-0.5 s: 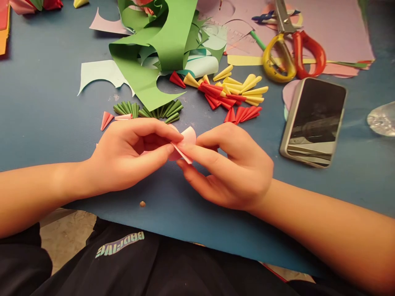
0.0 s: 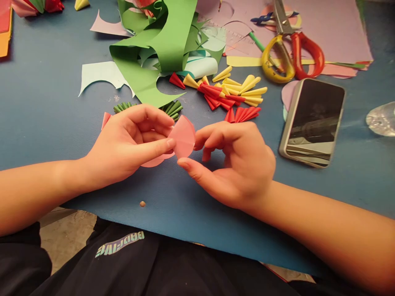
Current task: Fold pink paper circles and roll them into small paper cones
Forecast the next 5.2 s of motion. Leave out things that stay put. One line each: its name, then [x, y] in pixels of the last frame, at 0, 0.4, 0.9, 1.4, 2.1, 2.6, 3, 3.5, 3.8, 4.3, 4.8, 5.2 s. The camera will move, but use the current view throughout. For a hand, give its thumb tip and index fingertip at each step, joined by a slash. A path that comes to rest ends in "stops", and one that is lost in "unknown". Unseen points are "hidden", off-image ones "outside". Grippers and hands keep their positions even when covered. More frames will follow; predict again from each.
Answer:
pink paper circle: [182, 136] [179, 144] [178, 151] [179, 148] [188, 144] [190, 152] [189, 152] [188, 158] [188, 161] [184, 142] [190, 145] [186, 147]
left hand: [181, 146]/[173, 131] [182, 156]/[179, 143] [183, 164]/[185, 153] [185, 157]/[181, 150] [184, 143]/[177, 151] [185, 162]/[191, 160] [182, 156]/[193, 151] [180, 158]/[197, 154] [177, 158]/[192, 155] [181, 148]/[183, 134] [178, 148]/[182, 141] [178, 160]/[190, 155]
right hand: [179, 163]/[196, 150] [185, 153]/[187, 160] [190, 157]/[187, 173] [183, 156]/[183, 163] [183, 160]/[191, 134] [182, 157]/[190, 164] [181, 160]/[187, 166] [187, 158]/[190, 169] [192, 155]/[190, 170] [187, 152]/[195, 162] [196, 150]/[192, 157] [190, 152]/[182, 154]

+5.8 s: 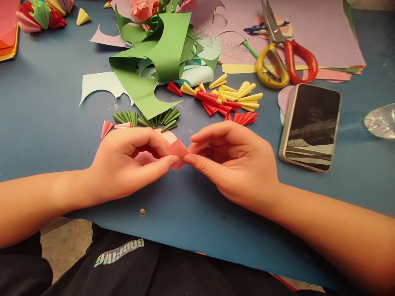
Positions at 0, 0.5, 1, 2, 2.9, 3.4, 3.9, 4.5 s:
pink paper circle: [177, 154] [182, 163] [184, 152] [170, 147] [163, 150] [158, 141] [158, 147] [160, 149]
thin metal needle: hidden hidden hidden hidden hidden [226, 176] [178, 146] [200, 141]
left hand: [178, 162]/[172, 166] [179, 161]/[179, 164] [180, 155]/[176, 150] [175, 147]/[177, 143] [179, 156]/[173, 148] [176, 151]/[171, 144] [186, 159]/[174, 156] [181, 161]/[167, 157]
right hand: [182, 159]/[193, 148] [180, 153]/[190, 134] [176, 159]/[188, 143] [193, 154]/[188, 161] [227, 145]/[228, 150] [213, 155]/[216, 159] [178, 140]/[189, 139] [173, 165]/[177, 160]

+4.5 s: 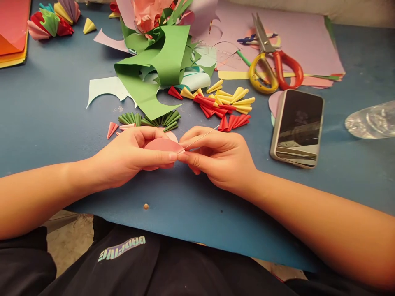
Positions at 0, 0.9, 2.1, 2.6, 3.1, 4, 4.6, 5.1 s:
pink paper circle: [164, 146] [165, 153] [164, 149] [165, 151] [166, 153] [164, 150] [166, 151] [167, 156]
left hand: [183, 157]/[170, 154] [179, 160]/[175, 167] [179, 158]/[169, 163] [181, 162]/[173, 165] [181, 163]/[169, 169] [179, 157]/[174, 163] [177, 158]/[177, 163] [178, 163]/[158, 175]
right hand: [176, 160]/[180, 156] [179, 159]/[181, 162] [176, 153]/[182, 157] [176, 161]/[185, 161] [177, 160]/[189, 163] [175, 154]/[181, 157] [177, 157]/[188, 159] [178, 162]/[189, 165]

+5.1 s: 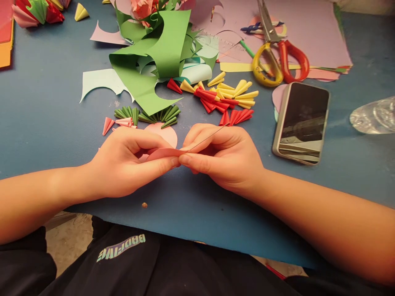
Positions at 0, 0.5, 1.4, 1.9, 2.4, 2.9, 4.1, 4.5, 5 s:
pink paper circle: [165, 154] [166, 155] [162, 149] [161, 149] [163, 148] [161, 146] [166, 149] [167, 151] [166, 154]
thin metal needle: [207, 138] [209, 139] [202, 136] [198, 137] [198, 137] [200, 130] [201, 127] [204, 127] [205, 136]
left hand: [177, 160]/[156, 174] [175, 159]/[163, 176] [172, 153]/[176, 158] [172, 151]/[175, 159] [173, 149]/[172, 159] [177, 151]/[175, 159] [172, 152]/[171, 166] [174, 155]/[172, 168] [175, 156]/[164, 172]
right hand: [177, 160]/[189, 164] [178, 166]/[193, 166] [174, 151]/[182, 157] [171, 155]/[179, 154] [168, 151]/[179, 150] [177, 151]/[179, 155] [179, 148]/[183, 155] [179, 152]/[184, 158] [178, 154]/[187, 163]

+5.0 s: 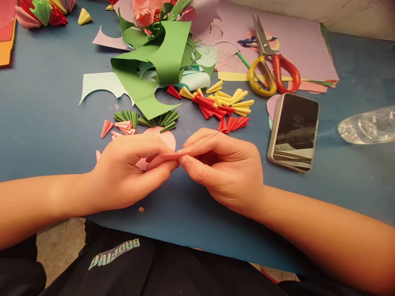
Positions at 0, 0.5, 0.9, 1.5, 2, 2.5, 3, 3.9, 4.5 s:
thin metal needle: [204, 142] [206, 145] [202, 140] [204, 135] [202, 134] [203, 137] [201, 138] [201, 140] [203, 142]
left hand: [174, 161]/[163, 177] [178, 166]/[166, 181] [176, 163]/[165, 178] [178, 159]/[159, 175] [171, 155]/[176, 161] [172, 160]/[171, 169] [171, 158]/[162, 174] [170, 160]/[150, 178] [172, 160]/[156, 176]
right hand: [178, 159]/[186, 169] [178, 165]/[187, 172] [178, 161]/[174, 163] [179, 156]/[178, 162] [178, 154]/[177, 156] [175, 161]/[185, 166] [177, 160]/[177, 164] [173, 166]/[174, 162] [175, 162]/[183, 169]

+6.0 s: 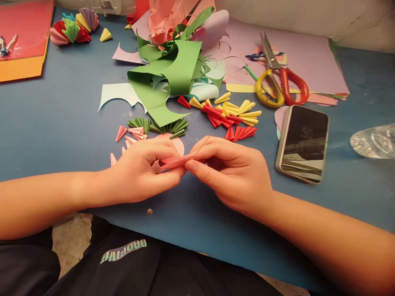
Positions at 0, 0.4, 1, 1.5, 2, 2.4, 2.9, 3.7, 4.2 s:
pink paper circle: [172, 164] [173, 164] [176, 161] [177, 161] [178, 151] [176, 145] [178, 152] stops
thin metal needle: [201, 146] [198, 144] [204, 147] [206, 149] [212, 137] [218, 127] [206, 138] [191, 168] hidden
left hand: [181, 167]/[162, 180] [181, 168]/[161, 179] [185, 166]/[170, 178] [183, 164]/[175, 178] [184, 153]/[171, 167] [182, 153]/[170, 162] [181, 162]/[175, 163] [178, 155]/[176, 161] [186, 160]/[172, 163]
right hand: [185, 165]/[188, 169] [183, 167]/[187, 168] [185, 163]/[190, 167] [184, 163]/[188, 168] [219, 127]/[212, 139] [201, 148]/[222, 119] [188, 158]/[194, 157] [180, 174]/[180, 156] [192, 155]/[183, 153]

